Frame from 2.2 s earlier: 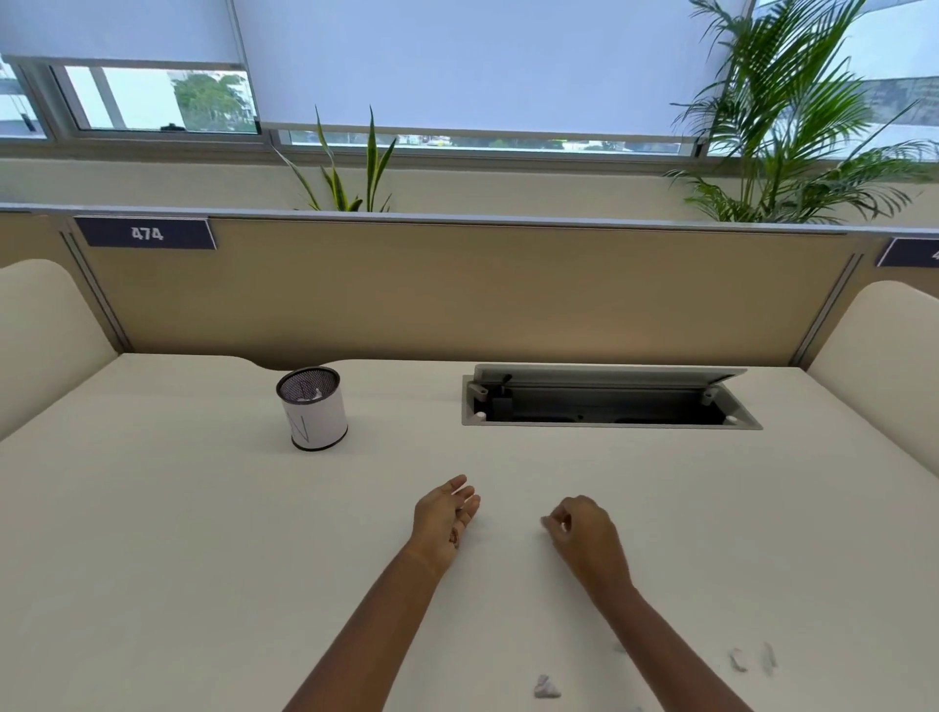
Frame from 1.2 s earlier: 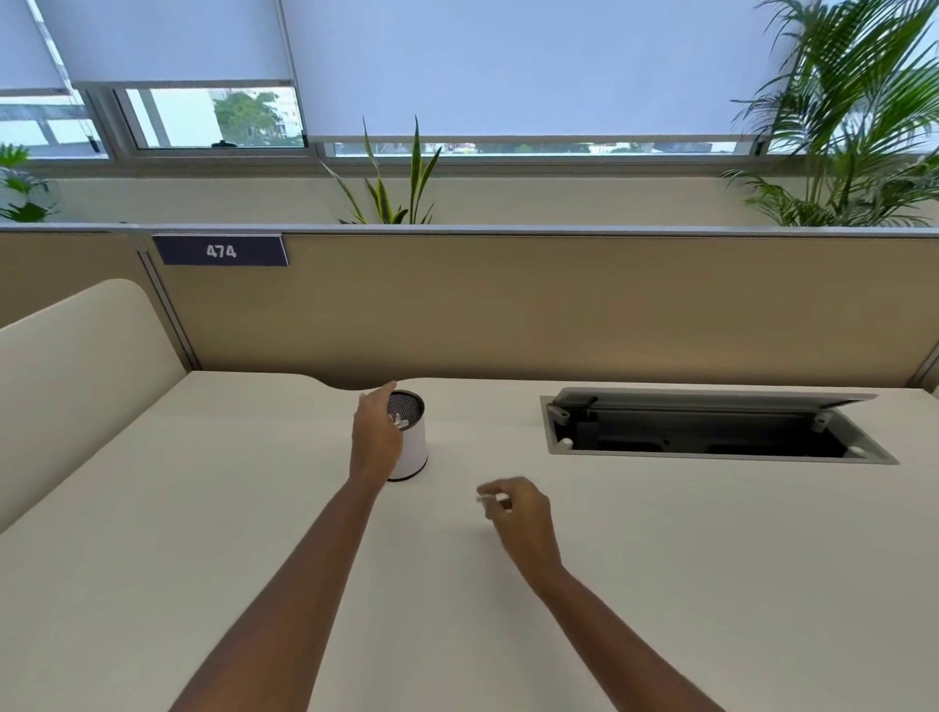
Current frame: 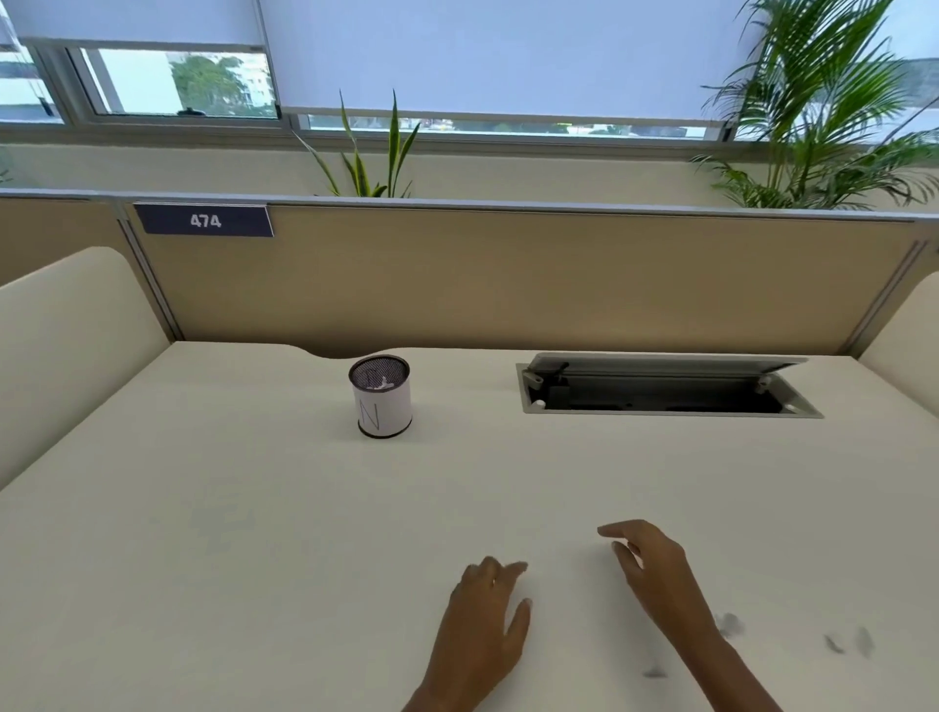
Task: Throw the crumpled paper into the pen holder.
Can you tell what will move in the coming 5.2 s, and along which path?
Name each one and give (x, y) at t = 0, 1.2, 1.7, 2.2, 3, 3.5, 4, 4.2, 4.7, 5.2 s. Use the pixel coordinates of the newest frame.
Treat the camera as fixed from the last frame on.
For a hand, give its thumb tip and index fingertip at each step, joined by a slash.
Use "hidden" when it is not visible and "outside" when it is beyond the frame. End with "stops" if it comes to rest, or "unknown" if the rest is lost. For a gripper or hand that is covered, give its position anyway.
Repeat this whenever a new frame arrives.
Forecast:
crumpled white paper: hidden (520, 582) (398, 401) hidden hidden hidden hidden hidden hidden hidden
crumpled white paper: (729, 625) (729, 625) (729, 625) (729, 625) (724, 619) (721, 616) (694, 621) (671, 617) (509, 494) (383, 356)
left hand: (531, 590)/(527, 544) (524, 578)/(543, 577) (395, 400)/(409, 387) (381, 320)/(386, 339) (693, 597)/(700, 570) (696, 587)/(736, 603) (688, 602)/(719, 606) (678, 613)/(685, 592) (510, 504)/(511, 481) (379, 357)/(381, 360)
right hand: (621, 551)/(601, 538) (564, 586)/(535, 569) (558, 573)/(547, 574) (570, 545)/(545, 577) (709, 614)/(699, 582) (728, 610)/(713, 581) (823, 645)/(800, 628) (763, 629)/(741, 617) (600, 553)/(580, 544) (532, 524)/(516, 518)

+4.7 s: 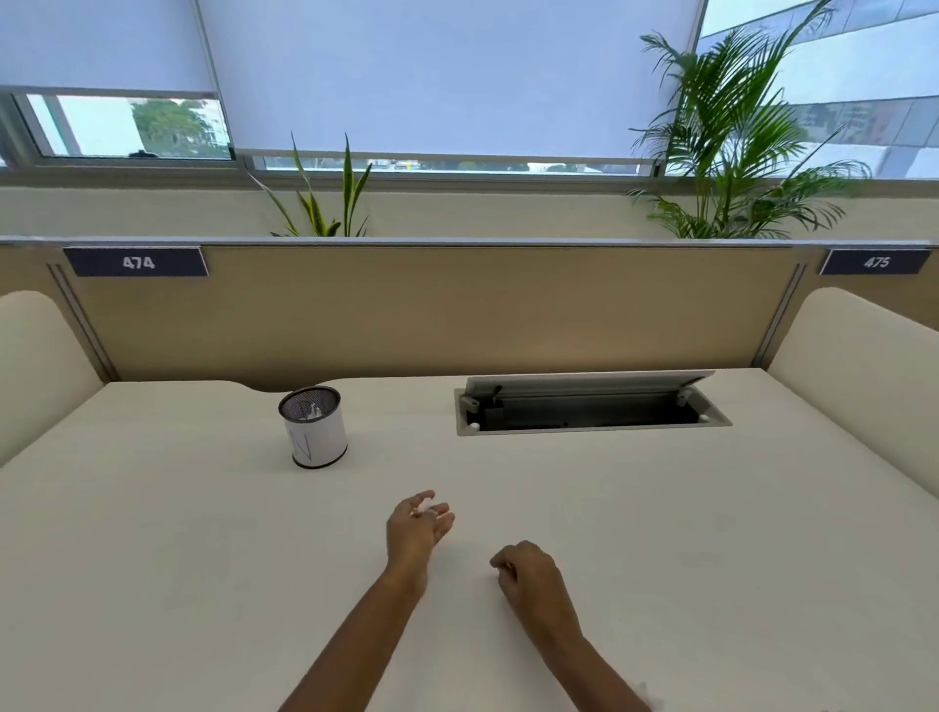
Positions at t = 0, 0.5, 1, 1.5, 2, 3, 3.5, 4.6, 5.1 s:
crumpled white paper: (427, 512) (305, 387) hidden hidden hidden hidden hidden hidden hidden
long crumpled paper scrap: hidden hidden hidden hidden hidden (626, 698) (569, 649) (349, 414) (302, 379)
left hand: (427, 522)/(431, 500) (300, 387)/(304, 390) (305, 424)/(284, 398) (312, 449)/(278, 420) (453, 584)/(433, 578) (629, 686)/(624, 673) (567, 630)/(561, 578) (366, 529)/(367, 554) (363, 500)/(364, 523)
right hand: (511, 562)/(494, 556) (451, 540)/(436, 535) (335, 393)/(328, 393) (372, 420)/(345, 400) (518, 536)/(509, 513) (645, 684)/(629, 653) (568, 646)/(553, 635) (351, 416)/(346, 410) (310, 381)/(301, 376)

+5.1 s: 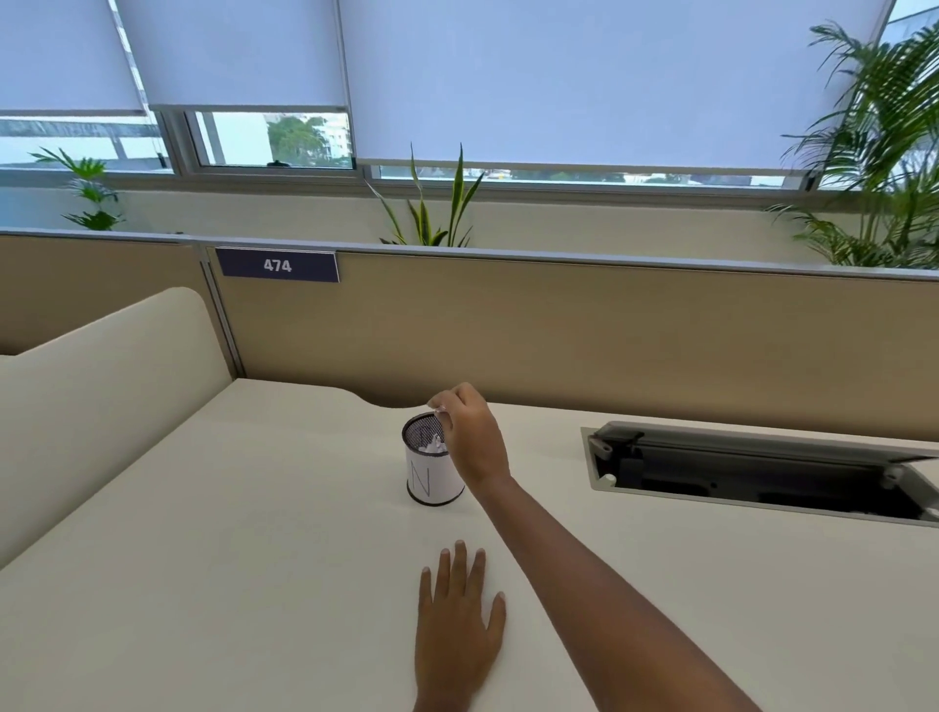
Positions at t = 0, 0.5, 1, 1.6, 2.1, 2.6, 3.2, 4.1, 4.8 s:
crumpled paper ball: outside outside outside outside outside outside (507, 540) hidden hidden
left hand: (503, 571)/(489, 587) (498, 584)/(487, 603) (518, 707)/(491, 695) outside outside outside (495, 517)/(497, 517) (490, 489)/(498, 469) (618, 677)/(574, 668)
right hand: (446, 413)/(436, 406) (522, 499)/(515, 485) outside/(676, 667) outside outside outside outside/(635, 698) (646, 661)/(622, 663) (647, 671)/(661, 622)

